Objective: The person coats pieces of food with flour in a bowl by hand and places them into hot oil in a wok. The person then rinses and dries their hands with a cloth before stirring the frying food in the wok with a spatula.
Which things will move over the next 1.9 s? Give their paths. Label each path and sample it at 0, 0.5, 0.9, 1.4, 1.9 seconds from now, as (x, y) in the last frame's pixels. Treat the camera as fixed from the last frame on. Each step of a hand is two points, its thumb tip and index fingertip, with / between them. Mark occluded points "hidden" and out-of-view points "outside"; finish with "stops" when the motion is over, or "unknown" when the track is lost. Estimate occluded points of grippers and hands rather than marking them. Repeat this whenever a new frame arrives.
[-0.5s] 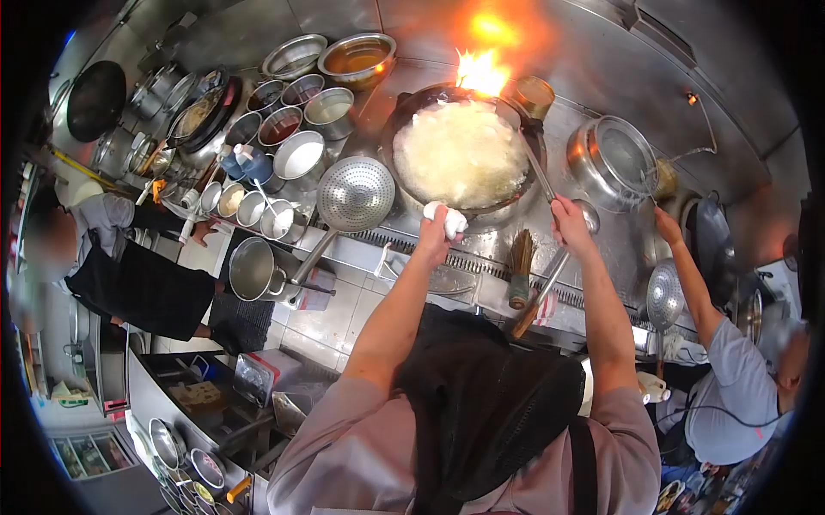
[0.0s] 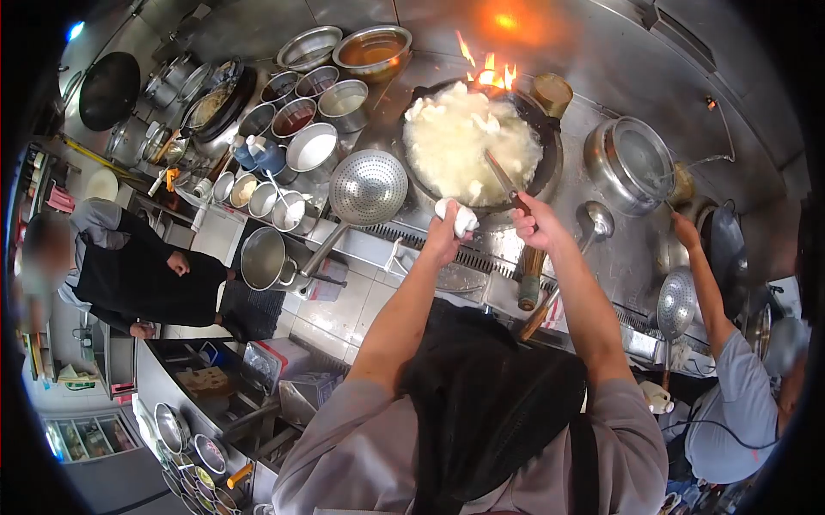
long metal spatula: (508, 185) (495, 183) (513, 224) (588, 242) (554, 265)
right hand: (521, 191)/(521, 202) (522, 236)/(529, 215) (553, 302)/(556, 274) (575, 311)/(590, 296) (526, 321)/(546, 296)

